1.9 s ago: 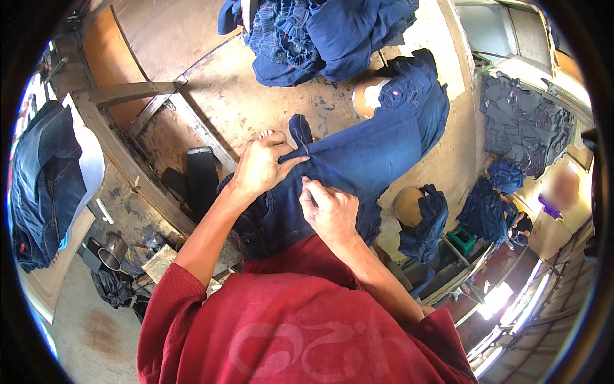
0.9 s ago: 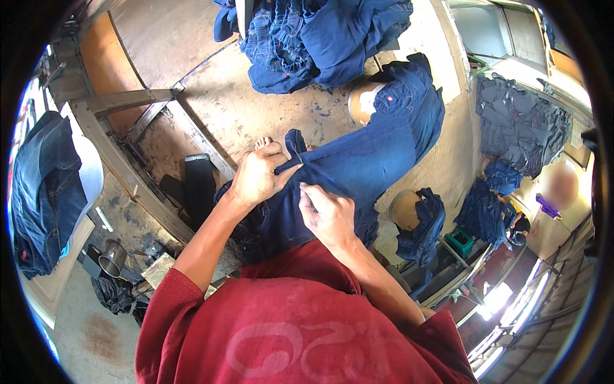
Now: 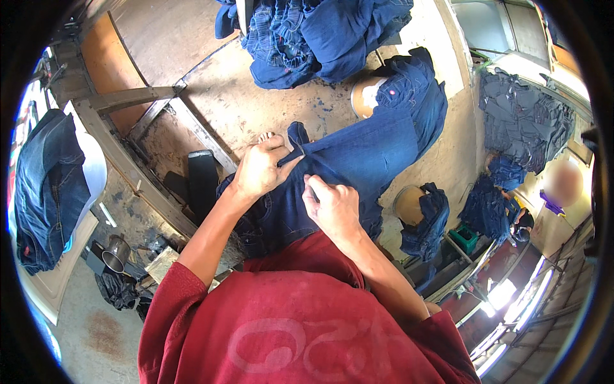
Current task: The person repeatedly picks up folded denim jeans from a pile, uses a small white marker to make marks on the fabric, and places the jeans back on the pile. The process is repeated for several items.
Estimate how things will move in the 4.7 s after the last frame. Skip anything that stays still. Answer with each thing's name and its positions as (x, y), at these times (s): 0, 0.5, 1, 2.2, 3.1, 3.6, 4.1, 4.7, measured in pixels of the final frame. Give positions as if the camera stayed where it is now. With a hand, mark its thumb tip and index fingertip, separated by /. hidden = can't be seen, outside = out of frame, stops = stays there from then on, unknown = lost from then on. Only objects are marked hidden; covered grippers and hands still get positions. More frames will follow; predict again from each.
dark blue jeans: (336, 169) (336, 172) (337, 169) (337, 174) (323, 178) (322, 187) (334, 185) (332, 186)
small white marker: (310, 185) (313, 197) (315, 190) (317, 196) (353, 187) (382, 195) (362, 235) (354, 238)
left hand: (294, 161)/(288, 150) (295, 157)/(292, 146) (296, 155)/(290, 149) (294, 153)/(296, 142) (256, 196)/(212, 188) (272, 239)/(280, 221) (307, 240)/(308, 215) (302, 242)/(303, 221)
right hand: (310, 187)/(310, 184) (312, 199)/(311, 194) (312, 192)/(313, 191) (315, 194)/(314, 187) (352, 190)/(357, 175) (380, 196)/(378, 190) (356, 233)/(362, 234) (350, 235)/(357, 235)

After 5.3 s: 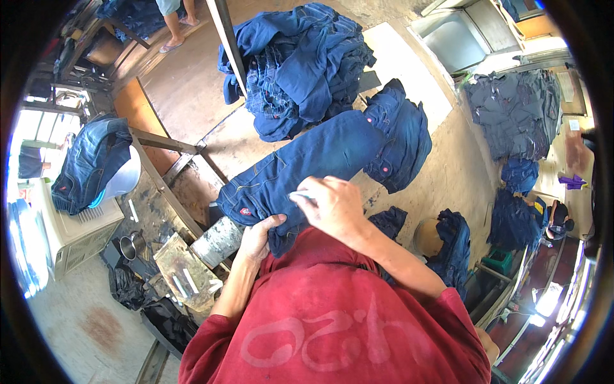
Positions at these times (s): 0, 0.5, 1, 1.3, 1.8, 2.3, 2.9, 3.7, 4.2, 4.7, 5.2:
small white marker: (303, 195) (309, 182) (300, 187) (295, 178) (352, 156) (358, 155) (358, 157) (362, 155) (360, 154) (361, 161) (372, 158)
left hand: (281, 219)/(281, 202) (282, 218)/(283, 202) (282, 219)/(285, 201) (277, 221)/(278, 204) (325, 173)/(317, 169) (341, 165)/(334, 163) (335, 171)/(335, 173) (340, 167)/(342, 166) (346, 183)/(329, 159) (345, 185)/(328, 160) (215, 183)/(212, 187)
right hand: (301, 192)/(310, 191) (305, 187)/(311, 183) (299, 193)/(299, 185) (296, 181)/(297, 173) (346, 156)/(346, 147) (356, 154)/(354, 147) (355, 156)/(352, 154) (359, 157)/(357, 155) (365, 152)/(369, 149) (364, 153)/(368, 152) (375, 139)/(368, 153)

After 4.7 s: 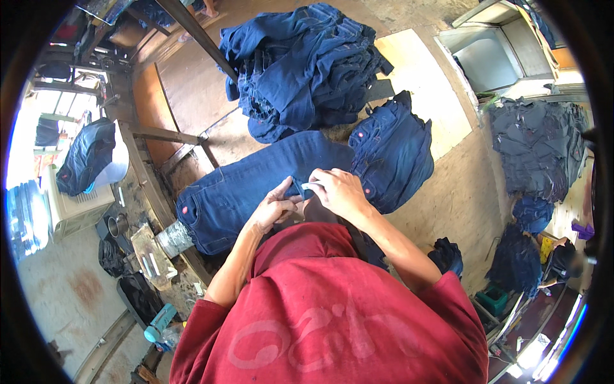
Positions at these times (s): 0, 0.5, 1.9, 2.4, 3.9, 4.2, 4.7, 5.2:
dark blue jeans: (261, 182) (264, 188) (270, 168) (266, 178) (264, 188) stops
small white marker: (310, 186) (344, 179) (268, 228) hidden (246, 205) (247, 200) (249, 203) (251, 211)
left hand: (293, 208)/(288, 178) (182, 185)/(183, 187) (248, 205)/(247, 198) (246, 224)/(246, 202) (260, 136)/(252, 130) stops
right hand: (315, 178)/(320, 178) (348, 160)/(344, 172) (251, 247)/(259, 229) (327, 204)/(320, 217) (247, 213)/(245, 204) (249, 208)/(245, 202) (253, 212)/(248, 208) (253, 212)/(248, 208)

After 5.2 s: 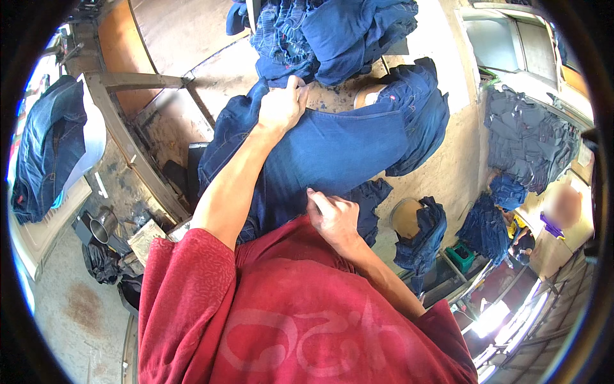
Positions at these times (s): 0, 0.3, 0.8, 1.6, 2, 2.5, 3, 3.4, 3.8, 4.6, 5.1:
dark blue jeans: (315, 156) (314, 157) (301, 147) (283, 127) (279, 128) (279, 125) (279, 126) (278, 134) (267, 141) (435, 50) (316, 0)
small white marker: (311, 194) (311, 192) (312, 184) (345, 183) (343, 185) (344, 190) (344, 193) (343, 187) hidden hidden (410, 143)
left hand: (308, 89)/(298, 84) (307, 92)/(297, 84) (289, 194)/(283, 187) (321, 200)/(309, 184) (306, 207)/(310, 207) (311, 204)/(311, 208) (316, 205)/(315, 209) (281, 215)/(282, 203) (194, 162)/(190, 171) (488, 44)/(477, 34) (214, 49)/(202, 39)
right hand: (311, 195)/(308, 191) (312, 195)/(311, 187) (312, 182)/(317, 177) (329, 187)/(330, 189) (328, 191)/(330, 190) (329, 195)/(333, 193) (329, 199)/(331, 194) (332, 191)/(332, 187) (391, 135)/(388, 145) (559, 124)/(556, 122) (399, 139)/(407, 143)

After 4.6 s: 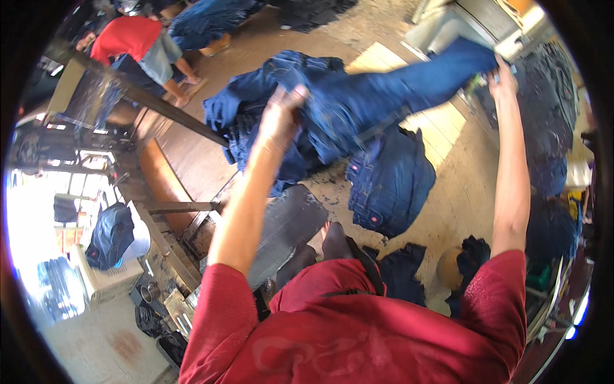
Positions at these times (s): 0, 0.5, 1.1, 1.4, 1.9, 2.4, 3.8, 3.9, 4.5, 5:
dark blue jeans: (374, 101) (278, 112) stops
dark blue jeans: (391, 180) (391, 180) (390, 175) (390, 175) (386, 185) (346, 167) (320, 208) (320, 207) (337, 231) (343, 233)
small white marker: hidden (396, 197) (396, 214) (400, 216) (443, 206) (358, 195) hidden hidden hidden (206, 325)
left hand: (299, 88)/(300, 86) (186, 189)/(182, 184) (364, 250)/(366, 246) (362, 258)/(361, 255) (405, 188)/(409, 188) (292, 148)/(300, 149) (291, 205)/(288, 201) stops
right hand: (492, 53)/(492, 55) (381, 200)/(395, 200) (386, 215)/(393, 217) (393, 219)/(397, 216) (428, 202)/(435, 197) (347, 206)/(352, 188) (200, 318)/(191, 318) (199, 316)/(190, 316) (198, 318)/(192, 319) (186, 316)/(183, 315)

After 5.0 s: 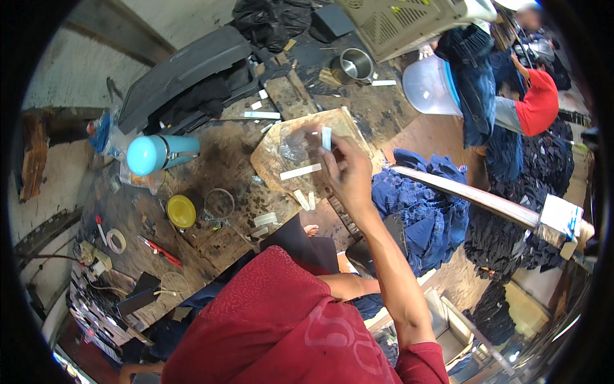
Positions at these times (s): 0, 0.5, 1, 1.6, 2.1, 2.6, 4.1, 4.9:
dark blue jeans: (366, 305) (404, 286) (392, 276) (383, 274) (371, 260) (393, 283) (392, 277) (375, 263)
small white marker: (326, 139) (432, 274) (399, 326) (365, 314) hidden hidden (415, 323) (404, 276)
left hand: (402, 282)/(396, 271) (385, 260)/(403, 263) (391, 259)/(385, 256) (389, 252)/(380, 249) (357, 176)/(336, 156) (402, 231)/(403, 214) (395, 268)/(418, 245) (398, 264)/(396, 254)
right hand: (322, 154)/(324, 147) (422, 281)/(421, 278) (392, 326)/(393, 320) (357, 304)/(357, 308) (391, 298)/(382, 287) (404, 321)/(399, 323) (409, 320)/(407, 320) (392, 280)/(398, 276)

